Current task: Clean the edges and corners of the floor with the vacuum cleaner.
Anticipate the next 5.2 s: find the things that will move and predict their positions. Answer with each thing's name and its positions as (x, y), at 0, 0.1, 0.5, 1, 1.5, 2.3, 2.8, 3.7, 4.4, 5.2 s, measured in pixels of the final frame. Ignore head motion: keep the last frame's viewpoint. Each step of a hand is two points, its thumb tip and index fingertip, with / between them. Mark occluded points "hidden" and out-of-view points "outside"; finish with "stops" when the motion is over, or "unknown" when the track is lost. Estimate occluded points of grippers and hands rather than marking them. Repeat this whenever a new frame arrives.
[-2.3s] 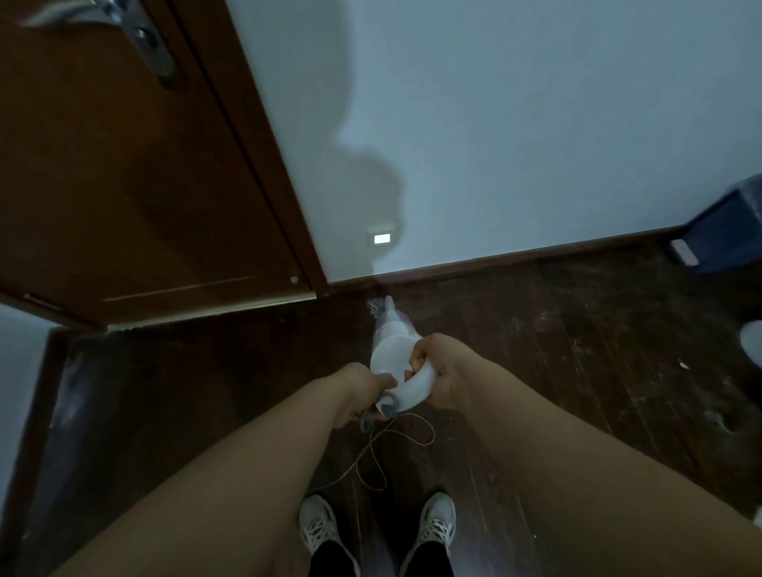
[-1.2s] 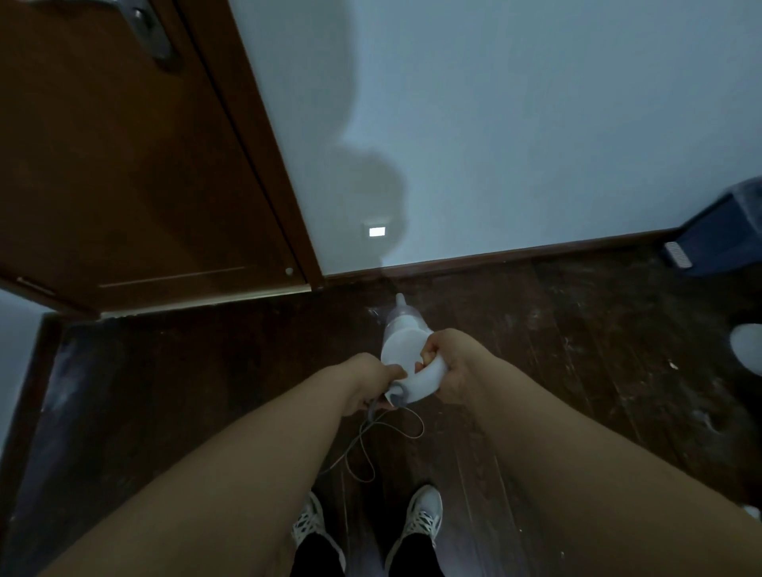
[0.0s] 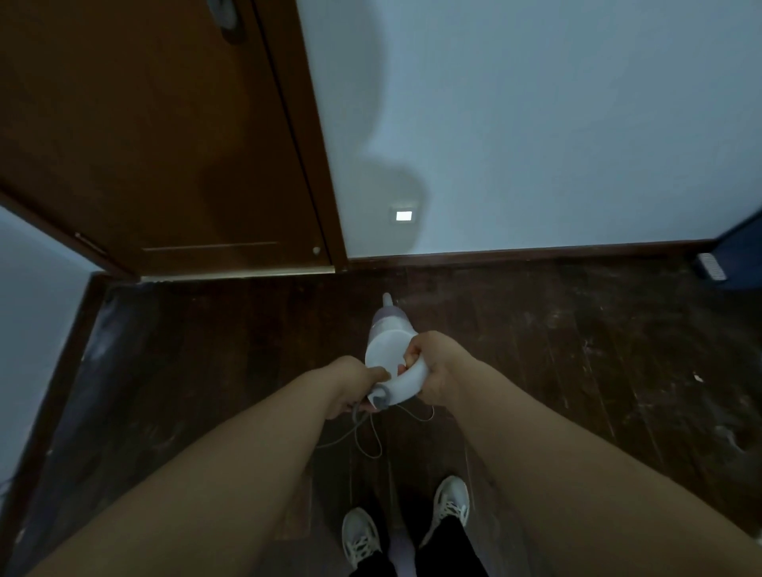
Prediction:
white corded handheld vacuum cleaner: (392, 350) (401, 350) (486, 331) (543, 286) (531, 278) (393, 289) (336, 305) (455, 347) (552, 317) (338, 300)
left hand: (388, 372)/(376, 384) (397, 372)/(386, 384) (482, 354)/(468, 367) (538, 306)/(523, 321) (525, 298)/(513, 311) (390, 308)/(377, 324) (336, 324)/(325, 340) (450, 366)/(441, 384) (547, 335)/(532, 350) (339, 320)/(333, 341)
right hand: (405, 361)/(405, 347) (414, 361)/(414, 348) (500, 335)/(497, 331) (560, 291)/(555, 290) (545, 285)/(539, 282) (399, 288)/(398, 294) (344, 310)/(351, 304) (470, 338)/(463, 352) (572, 310)/(559, 318) (343, 295)/(359, 294)

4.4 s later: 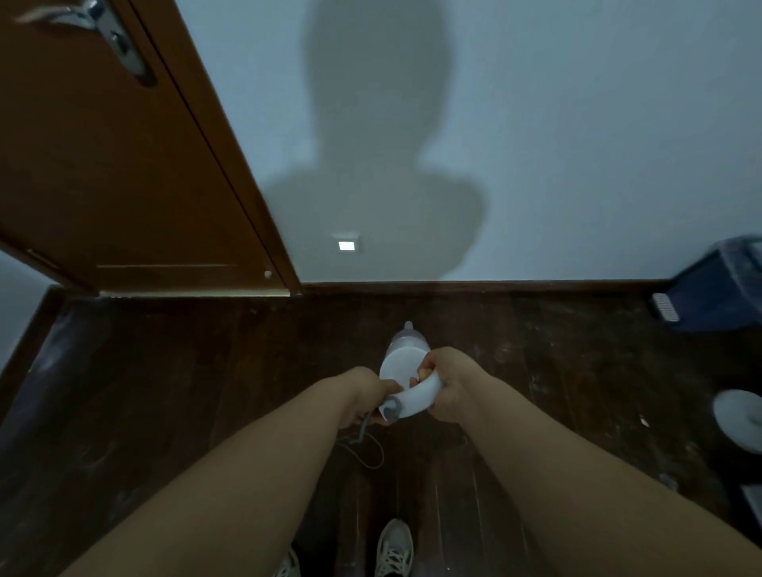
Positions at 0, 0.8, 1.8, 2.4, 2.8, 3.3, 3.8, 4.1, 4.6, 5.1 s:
white corded handheld vacuum cleaner: (405, 366) (173, 344) outside outside outside outside outside outside outside outside
left hand: (400, 385)/(385, 399) (166, 365)/(169, 383) outside outside outside outside outside outside outside outside
right hand: (413, 363)/(414, 368) (165, 340)/(205, 337) outside outside outside outside outside outside outside outside

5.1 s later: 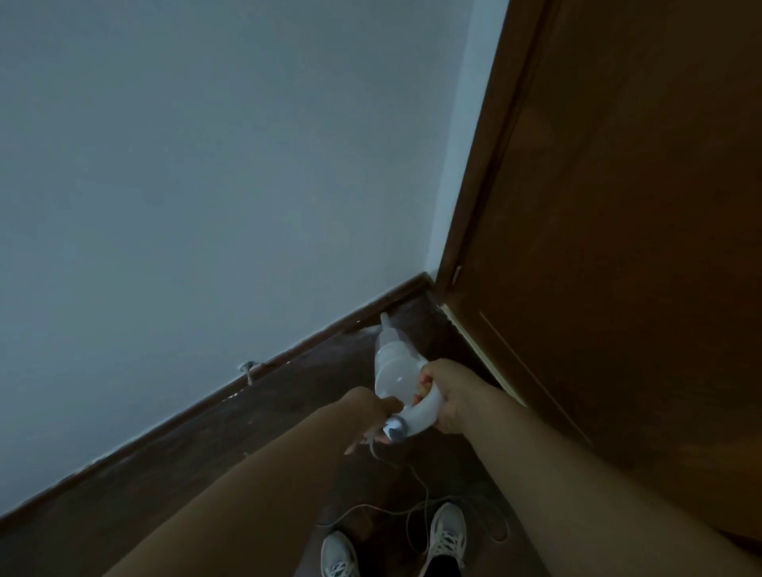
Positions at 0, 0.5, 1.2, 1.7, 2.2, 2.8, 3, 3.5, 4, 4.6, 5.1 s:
white corded handheld vacuum cleaner: (400, 374) (465, 351) (366, 426) (375, 410) (414, 385) (343, 439) (311, 448) (324, 405) (365, 357) (415, 313) (418, 313)
left hand: (398, 399)/(390, 417) (464, 374)/(453, 387) (368, 457)/(356, 463) (373, 435)/(365, 445) (416, 410)/(405, 422) (345, 474)/(336, 477) (314, 476)/(308, 489) (324, 436)/(319, 447) (360, 379)/(352, 395) (412, 336)/(401, 354) (415, 335)/(403, 351)
right hand: (413, 380)/(413, 382) (484, 361)/(485, 356) (379, 445)/(381, 434) (381, 422)/(384, 412) (427, 394)/(427, 391) (354, 459)/(357, 447) (320, 466)/(325, 454) (331, 418)/(341, 403) (372, 368)/(381, 351) (427, 318)/(425, 306) (432, 319)/(433, 305)

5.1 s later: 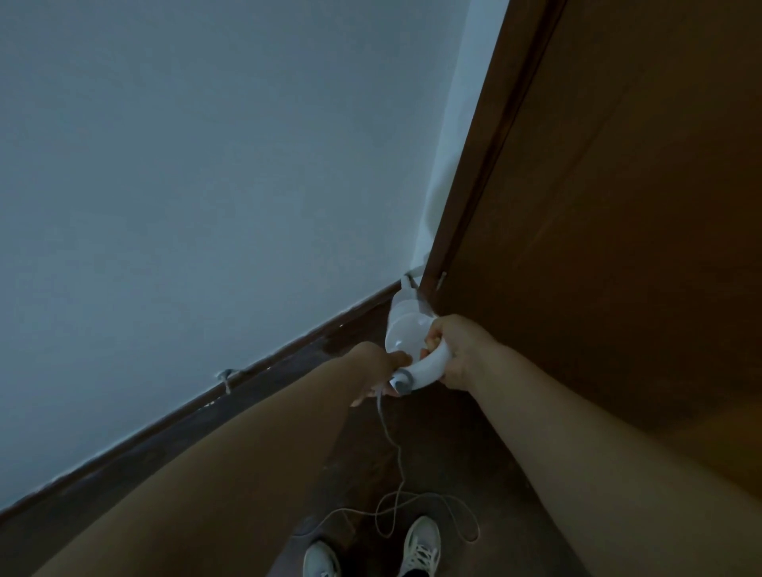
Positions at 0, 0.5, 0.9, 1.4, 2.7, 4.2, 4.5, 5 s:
white corded handheld vacuum cleaner: (411, 332) (416, 344) (403, 337) (372, 345) (292, 435) (306, 472) (298, 476) (264, 493)
left hand: (408, 354)/(394, 369) (412, 364)/(397, 375) (400, 357)/(387, 373) (367, 365)/(360, 382) (290, 454)/(283, 477) (299, 490)/(297, 503) (288, 497)/(285, 513) (252, 519)/(251, 534)
right hand: (426, 340)/(426, 323) (427, 352)/(429, 341) (416, 346)/(419, 330) (382, 354)/(380, 345) (301, 457)/(300, 448) (323, 508)/(338, 477) (308, 492)/(324, 482) (273, 519)/(293, 504)

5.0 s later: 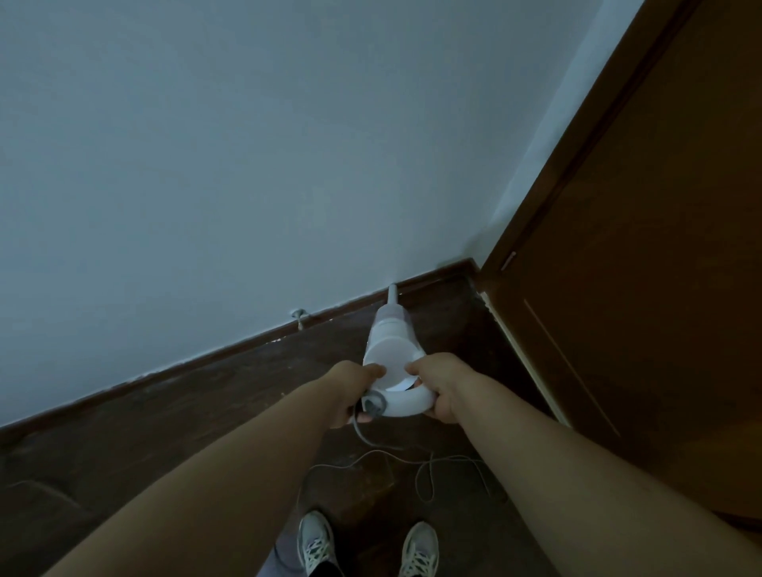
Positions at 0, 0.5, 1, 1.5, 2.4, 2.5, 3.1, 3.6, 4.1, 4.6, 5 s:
white corded handheld vacuum cleaner: (393, 352) (361, 364) (327, 371) (308, 369) (269, 387) (269, 392) (259, 420) (255, 423) (303, 397) (385, 356) (377, 331)
left hand: (384, 367)/(377, 384) (351, 381)/(340, 397) (308, 385)/(304, 388) (286, 386)/(284, 377) (247, 406)/(245, 419) (246, 412)/(245, 425) (238, 443)/(238, 454) (236, 449)/(227, 469) (286, 421)/(278, 435) (374, 368)/(365, 380) (363, 344)/(356, 354)
right hand: (403, 368)/(411, 370) (373, 383)/(380, 383) (331, 394)/(346, 391) (311, 395)/(327, 390) (271, 415)/(291, 407) (270, 422)/(290, 412) (267, 451)/(287, 430) (265, 452)/(284, 431) (311, 424)/(327, 409) (391, 375)/(399, 375) (384, 351)/(392, 351)

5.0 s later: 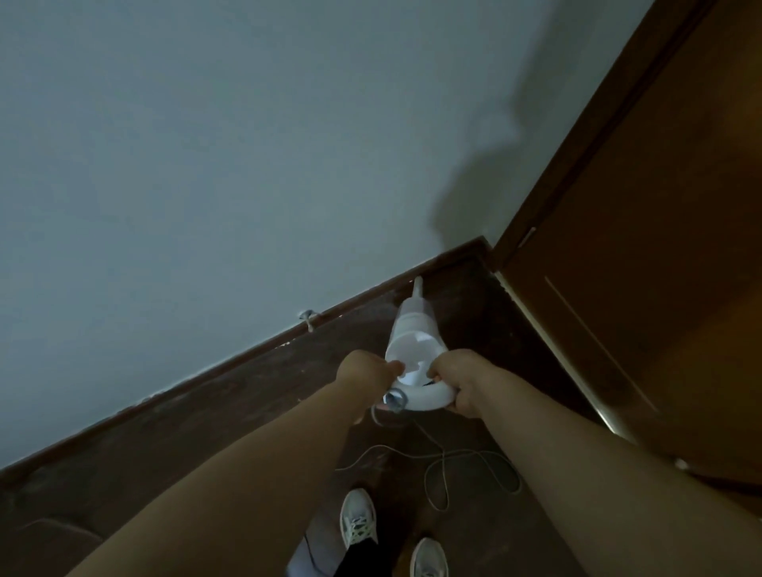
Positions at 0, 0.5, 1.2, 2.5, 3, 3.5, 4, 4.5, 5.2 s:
white corded handheld vacuum cleaner: (416, 346) (389, 389) (304, 445) (350, 465) (429, 425) (361, 483) (214, 536) (177, 540) (360, 498)
left hand: (401, 363)/(393, 373) (374, 410)/(366, 424) (286, 470)/(279, 480) (336, 492)/(328, 506) (418, 446)/(408, 456) (344, 510)/(337, 525) (193, 573)/outside outside (344, 530)/(336, 539)
right hand: (428, 371)/(434, 366) (406, 423)/(411, 407) (318, 490)/(331, 463) (370, 507)/(376, 481) (452, 463)/(453, 443) (383, 533)/(388, 501) outside/(252, 549) outside/(221, 548) (383, 546)/(390, 513)

